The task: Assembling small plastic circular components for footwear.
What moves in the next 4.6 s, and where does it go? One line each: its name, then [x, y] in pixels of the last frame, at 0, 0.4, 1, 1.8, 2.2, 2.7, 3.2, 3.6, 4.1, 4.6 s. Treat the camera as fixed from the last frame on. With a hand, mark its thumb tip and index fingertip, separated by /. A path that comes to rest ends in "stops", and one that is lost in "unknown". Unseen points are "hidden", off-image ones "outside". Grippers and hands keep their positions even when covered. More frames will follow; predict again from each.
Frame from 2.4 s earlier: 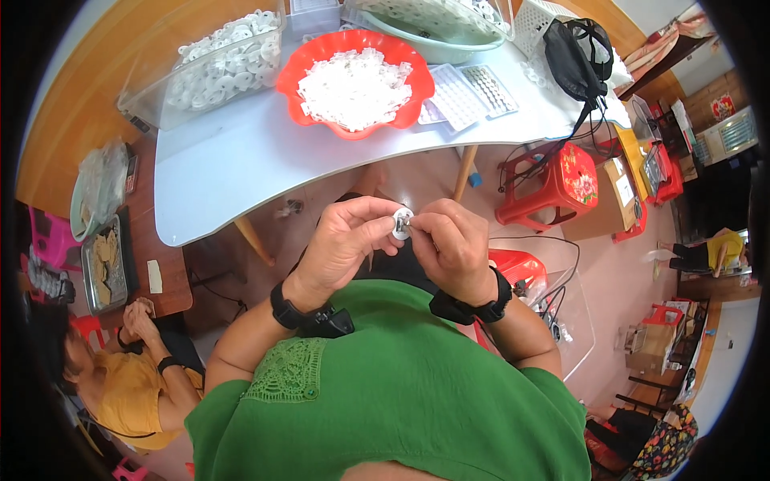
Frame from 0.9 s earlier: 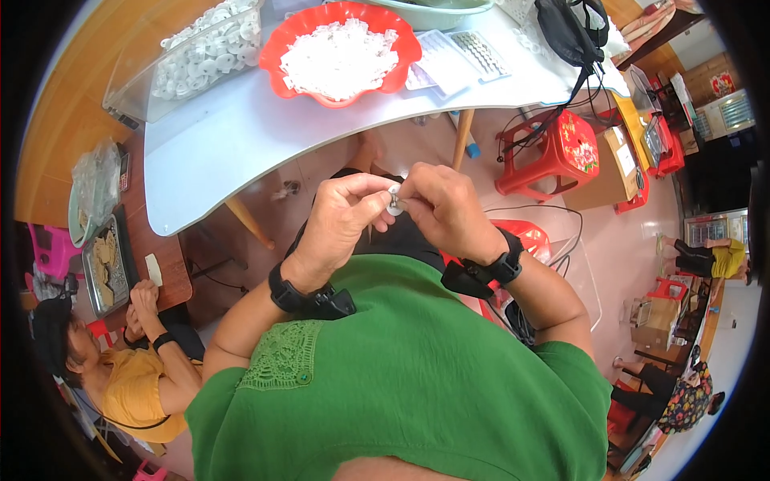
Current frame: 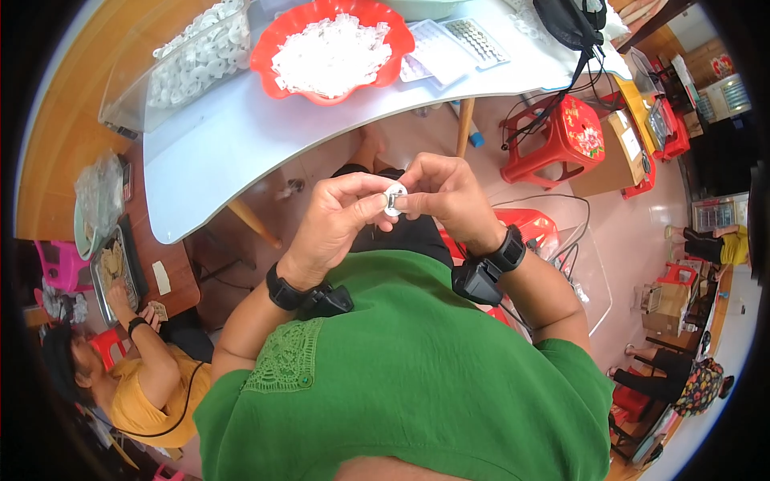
white round plastic housing: [395, 200] [390, 192] [390, 200] [331, 151] [327, 155] [338, 159] [350, 165] [355, 169] [359, 174] [363, 176]
small white plastic cover: hidden hidden hidden hidden [361, 49] [371, 38] [373, 103] [374, 146] [377, 161] [374, 161]
silver button battery: [395, 201] hidden hidden [331, 153] [327, 156] [338, 161] [350, 166] [354, 170] [358, 175] [363, 179]
left hand: [383, 196]/[398, 187] [379, 191]/[392, 175] [388, 209]/[399, 195] [311, 151]/[326, 142] [309, 153]/[324, 143] unknown
right hand: [399, 198]/[403, 191] [403, 201]/[408, 196] [406, 209]/[405, 203] [388, 59]/[386, 63] [367, 45]/[372, 51] [370, 38]/[377, 46] [382, 105]/[377, 103] [388, 149]/[386, 128] [392, 163]/[383, 146] [401, 163]/[394, 156]

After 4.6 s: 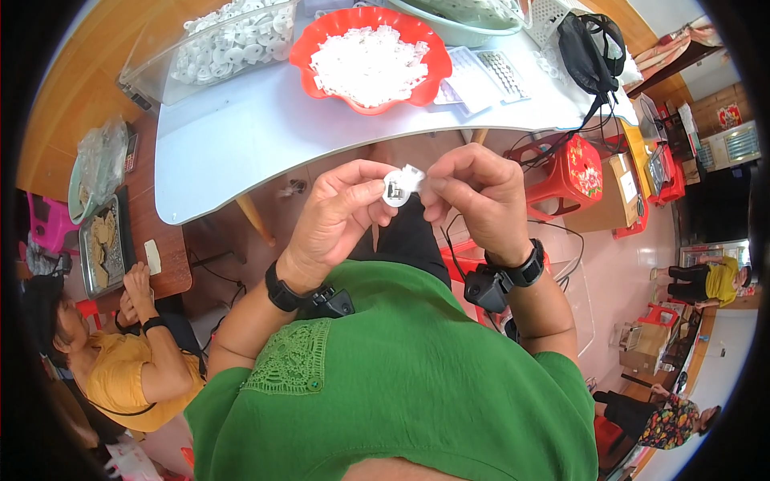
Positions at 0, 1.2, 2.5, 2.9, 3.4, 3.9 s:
white round plastic housing: [396, 189] [343, 182] [333, 157] [330, 162] [329, 165] [342, 170]
silver button battery: [395, 191] [344, 183] [334, 159] [331, 164] [332, 167] [343, 172]
left hand: [376, 183]/[394, 173] [320, 176]/[341, 166] [308, 154]/[330, 145] [307, 157]/[328, 146] [306, 162]/[327, 149] [318, 166]/[337, 156]
right hand: [436, 182]/[431, 175] [421, 210]/[420, 209] [390, 99]/[388, 89] [391, 85]/[394, 83] [390, 69]/[396, 68] [402, 85]/[392, 71]

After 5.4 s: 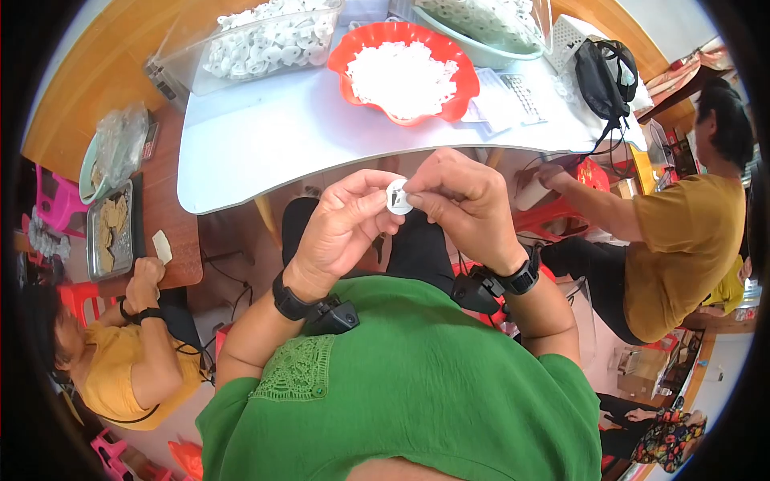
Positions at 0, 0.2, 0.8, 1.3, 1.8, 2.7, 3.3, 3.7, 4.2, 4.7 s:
white round plastic housing: [398, 197] [399, 201] [401, 197] [395, 199] [396, 204] [391, 201] [397, 188] [317, 85] hidden hidden
small white plastic cover: [403, 196] [403, 200] [404, 194] [398, 197] [399, 202] [392, 199] [399, 188] [318, 85] hidden hidden
left hand: [378, 192]/[398, 179] [380, 196]/[400, 182] [392, 203]/[406, 184] [391, 203]/[401, 185] [389, 203]/[399, 189] [388, 204]/[399, 184] [387, 186]/[399, 170] [315, 92]/[326, 82] [312, 72]/[328, 60] [315, 143]/[321, 136]
right hand: [417, 196]/[413, 190] [417, 202]/[417, 194] [410, 202]/[418, 187] [402, 204]/[412, 195] [399, 209]/[409, 205] [406, 207]/[404, 203] [408, 185]/[409, 176] [438, 158]/[439, 151] [491, 82]/[492, 83] [558, 109]/[562, 107]

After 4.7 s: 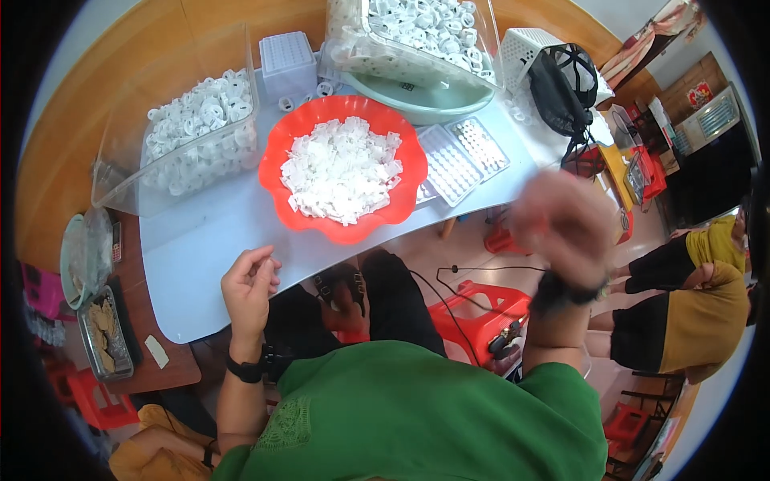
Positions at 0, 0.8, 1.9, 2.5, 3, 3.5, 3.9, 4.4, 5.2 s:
white round plastic housing: hidden hidden [397, 285] [376, 295] [375, 276] [360, 277] [348, 283] [348, 285] [356, 298]
left hand: [269, 260]/[273, 249] [272, 265]/[274, 254] [347, 296]/[360, 268] [366, 295]/[383, 278] [366, 276]/[378, 259] [351, 281]/[358, 263] [341, 285]/[347, 267] [338, 286]/[347, 274] [346, 298]/[356, 285]
right hand: [518, 218]/[523, 209] [567, 137]/[537, 111] [424, 267]/[424, 259] [456, 214]/[457, 210] [500, 162]/[495, 160] [496, 160]/[495, 160] [494, 160]/[493, 159] [496, 156]/[495, 154] [552, 198]/[550, 195]

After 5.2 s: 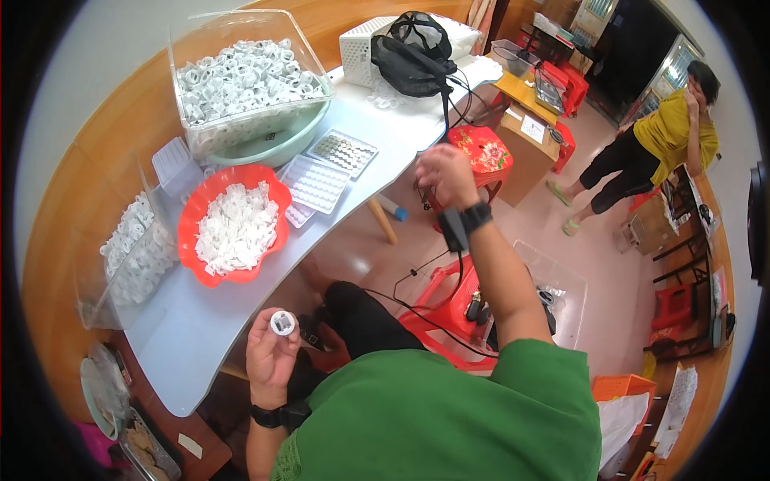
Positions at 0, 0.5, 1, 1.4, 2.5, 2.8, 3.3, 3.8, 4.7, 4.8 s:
white round plastic housing: [283, 322] [282, 323] [281, 324] [284, 325] [300, 326] [298, 329] [292, 322] [285, 327] [311, 340] [314, 338]
silver button battery: hidden hidden hidden hidden [334, 292] [318, 296] [312, 292] [307, 289] [370, 242] [356, 271]
left hand: [274, 325]/[279, 312] [274, 326]/[278, 314] [272, 329]/[277, 316] [275, 329]/[279, 312] [288, 330]/[298, 314] [287, 330]/[294, 318] [283, 324]/[289, 311] [274, 330]/[281, 315] [300, 343]/[306, 328] [301, 342]/[308, 326]
right hand: [428, 156]/[426, 154] [454, 122]/[454, 121] [454, 125]/[453, 125] [412, 152]/[411, 149] [339, 287]/[335, 285] [325, 291]/[322, 288] [361, 223]/[359, 221] [315, 287]/[311, 285] [378, 236]/[373, 234] [366, 267]/[359, 264]

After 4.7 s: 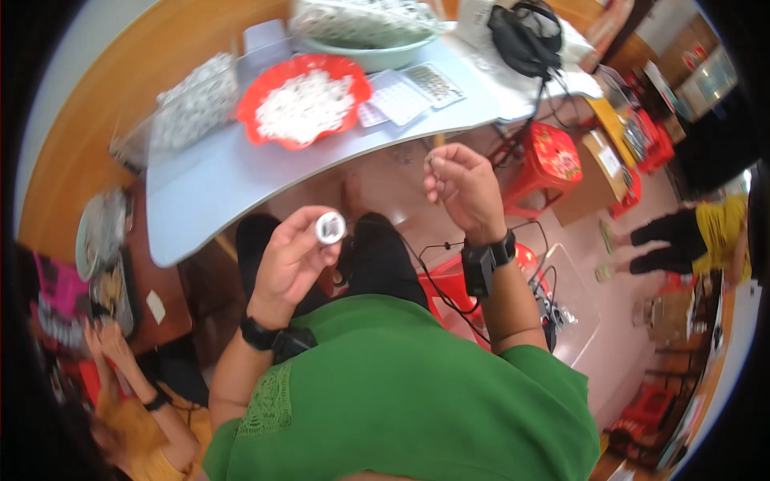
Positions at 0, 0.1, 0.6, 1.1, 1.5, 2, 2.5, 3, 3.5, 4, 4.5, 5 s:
white round plastic housing: [330, 227] [334, 225] [338, 229] [328, 236] [320, 236] [323, 233] [326, 235] [326, 240] [323, 233] [319, 228] [315, 217] [295, 205]
silver button battery: [430, 160] [406, 179] [383, 215] [332, 233] [318, 236] [325, 233] [326, 235] [325, 235] [324, 234] [319, 228] [316, 217] [297, 204]
left hand: [318, 225]/[331, 214] [320, 223]/[333, 212] [321, 229]/[336, 214] [312, 232]/[329, 219] [306, 233]/[320, 222] [308, 230]/[324, 220] [312, 229]/[327, 221] [315, 235]/[329, 225] [310, 230]/[326, 219] [305, 226]/[322, 213] [303, 218]/[315, 206] [283, 204]/[297, 192]
right hand: [439, 157]/[436, 154] [417, 178]/[411, 173] [391, 213]/[383, 210] [342, 235]/[340, 230] [330, 235]/[328, 234] [334, 238]/[335, 232] [338, 238]/[339, 238] [340, 238]/[339, 235] [336, 235]/[338, 231] [340, 236]/[328, 227] [346, 203]/[338, 189] [457, 92]/[454, 92]

